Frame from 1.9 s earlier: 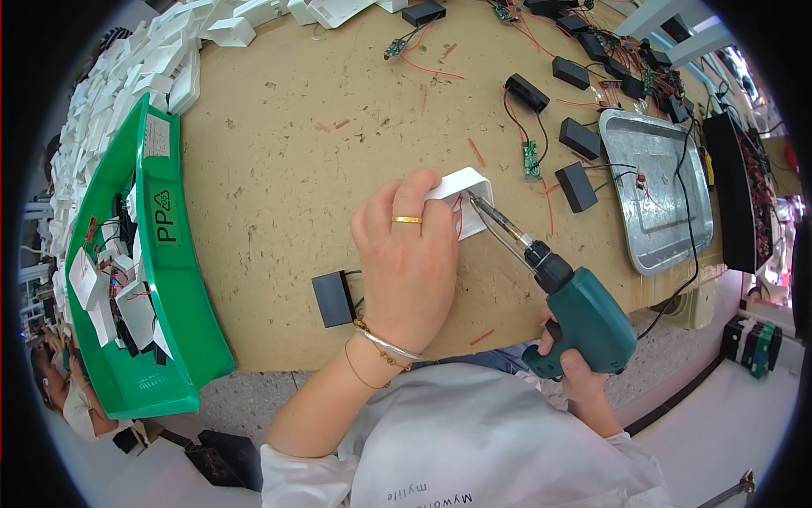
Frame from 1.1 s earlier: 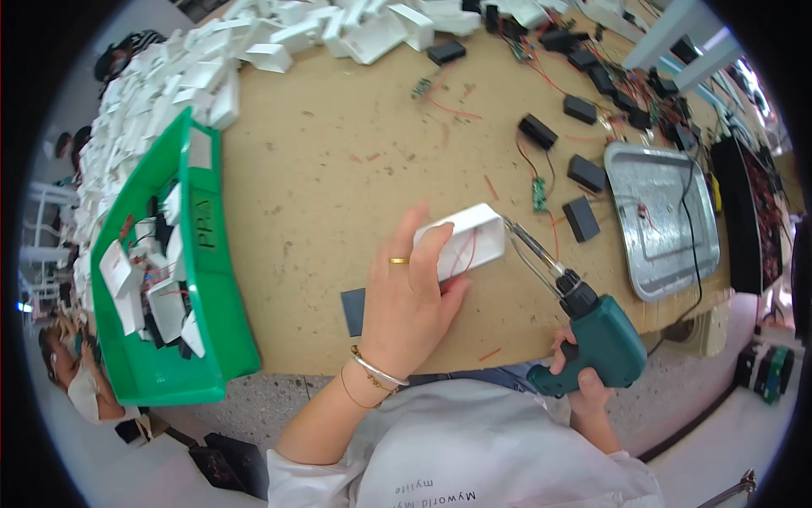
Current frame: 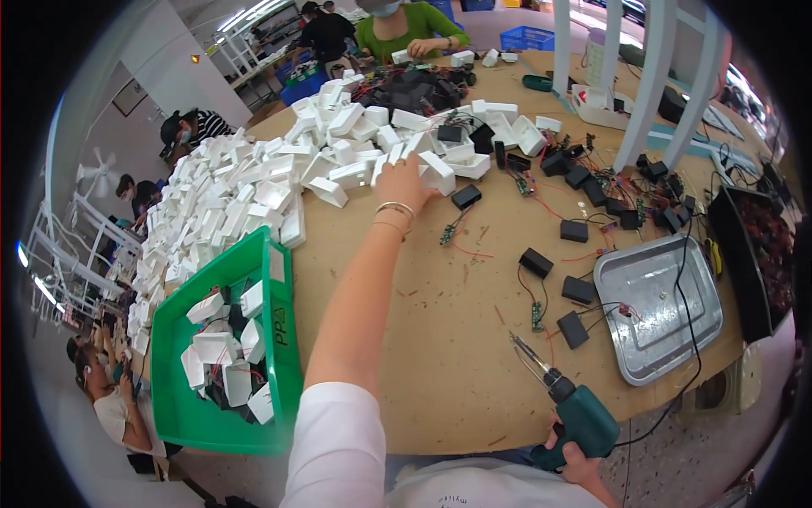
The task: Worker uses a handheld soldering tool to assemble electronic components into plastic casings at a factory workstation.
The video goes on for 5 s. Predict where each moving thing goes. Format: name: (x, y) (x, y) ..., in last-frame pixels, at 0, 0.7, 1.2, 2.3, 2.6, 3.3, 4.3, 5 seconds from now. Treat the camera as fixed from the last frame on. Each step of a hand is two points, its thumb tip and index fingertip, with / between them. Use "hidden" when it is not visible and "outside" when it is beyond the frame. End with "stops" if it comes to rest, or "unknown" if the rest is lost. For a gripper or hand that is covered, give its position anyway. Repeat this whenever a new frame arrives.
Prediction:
green soldering gun: (582, 417) (588, 414) (599, 409) (598, 404) (597, 406) (594, 399) (598, 393) (576, 434)
white plastic casing: (409, 157) (443, 351) (453, 345) (442, 344) (442, 344) (442, 344) (442, 344) (470, 355)
black capacitor with wired circuit board: (466, 197) (466, 197) (466, 197) (466, 197) (465, 193) (350, 327) (347, 370) (378, 375)
left hand: (433, 192)/(415, 158) (426, 325)/(456, 296) (429, 344)/(457, 309) (451, 261)/(459, 241) (443, 232)/(444, 228) (314, 260)/(325, 253) (414, 338)/(415, 341) (467, 365)/(460, 365)
right hand: (566, 446)/(556, 417) (571, 447)/(559, 418) (587, 442)/(567, 413) (586, 438)/(569, 408) (584, 437)/(568, 408) (578, 431)/(566, 405) (579, 421)/(579, 390) (556, 464)/(558, 427)

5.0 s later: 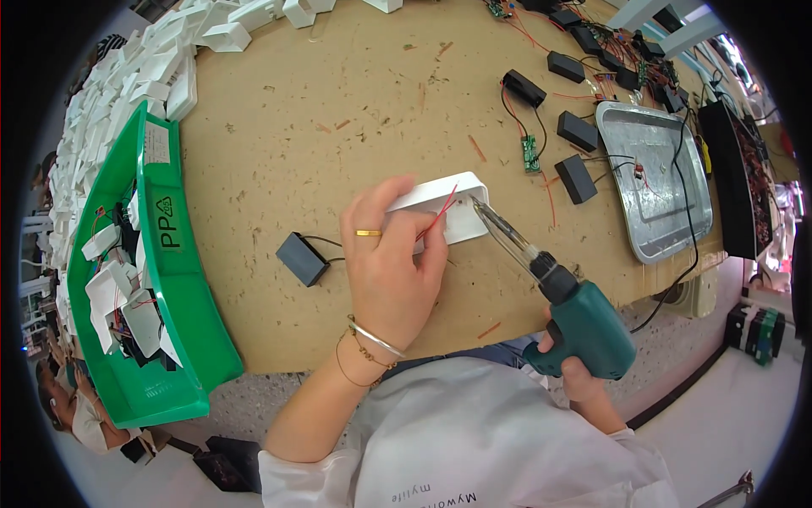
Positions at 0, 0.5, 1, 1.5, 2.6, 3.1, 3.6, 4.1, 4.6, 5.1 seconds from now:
green soldering gun: (585, 323) (575, 332) (573, 331) (574, 334) (567, 330) (569, 329) stops
white plastic casing: (444, 208) (450, 210) (459, 208) stops
black capacitor with wired circuit board: (302, 259) (307, 259) (316, 259) stops
left hand: (435, 226)/(426, 226) (436, 231)/(437, 230) (444, 233)/(447, 221) (448, 235)/(448, 227) (447, 233)/(446, 230) unknown
right hand: (569, 364)/(556, 310) (543, 367)/(545, 324) (540, 368)/(545, 323) (537, 368)/(543, 327) (533, 361)/(538, 334) (536, 358)/(539, 333) (537, 363)/(543, 326) (539, 361)/(547, 320) (542, 365)/(550, 318) (544, 367)/(546, 320)

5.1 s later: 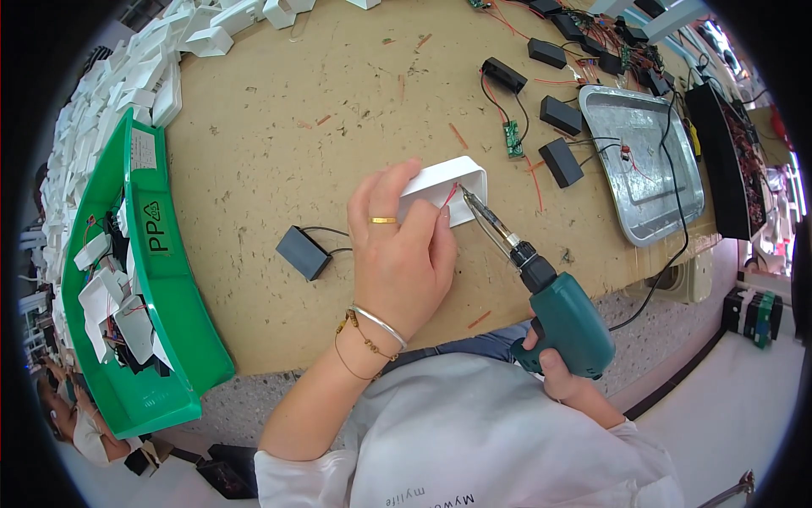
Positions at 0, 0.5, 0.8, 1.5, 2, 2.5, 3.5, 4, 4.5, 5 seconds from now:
green soldering gun: (568, 317) (569, 315) (571, 312) (566, 307) (566, 308) (579, 322) (604, 255) (596, 255) (603, 262) (631, 263)
white plastic casing: (444, 192) (444, 191) (445, 190) (445, 191) (446, 191) (284, 214) (62, 300) hidden hidden hidden
black capacitor with wired circuit board: (303, 253) (303, 253) (303, 253) (303, 253) (303, 254) (241, 287) (151, 345) hidden hidden hidden
white plastic casing: (279, 13) (279, 13) (279, 13) (279, 13) (279, 13) (279, 13) (279, 13) (279, 13) (302, 81) (439, 187)
right hand: (539, 356)/(539, 307) (542, 352)/(534, 301) (543, 349)/(536, 298) (533, 344)/(536, 305) (535, 345)/(533, 307) (550, 361)/(540, 304) (598, 296)/(570, 257) (590, 298)/(560, 265) (601, 303)/(561, 269) (630, 304)/(586, 266)

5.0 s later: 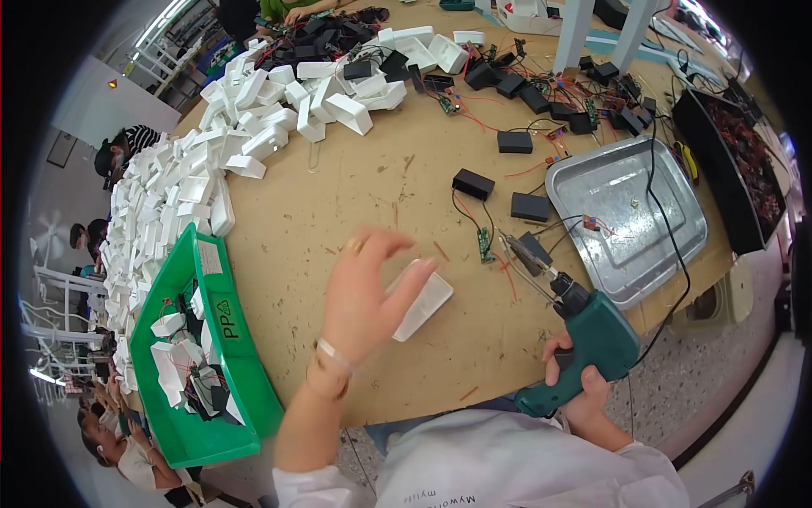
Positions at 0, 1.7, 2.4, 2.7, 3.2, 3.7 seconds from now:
green soldering gun: (600, 330) (553, 370) (534, 340) (570, 317) (596, 362) (579, 344)
white plastic casing: (419, 300) (361, 323) (361, 323) (361, 323) (396, 305) (413, 294)
black capacitor with wired circuit board: (473, 184) (483, 339) (280, 330) (304, 347) (344, 351) (352, 351)
left hand: (436, 279)/(414, 250) (390, 372)/(399, 342) (350, 370)/(344, 372) (353, 317)/(349, 320) (421, 315)/(411, 318) (426, 305)/(420, 311)
right hand: (594, 370)/(561, 338) (486, 397)/(498, 375) (489, 375)/(490, 348) (508, 363)/(518, 323) (533, 396)/(549, 347) (557, 387)/(544, 348)

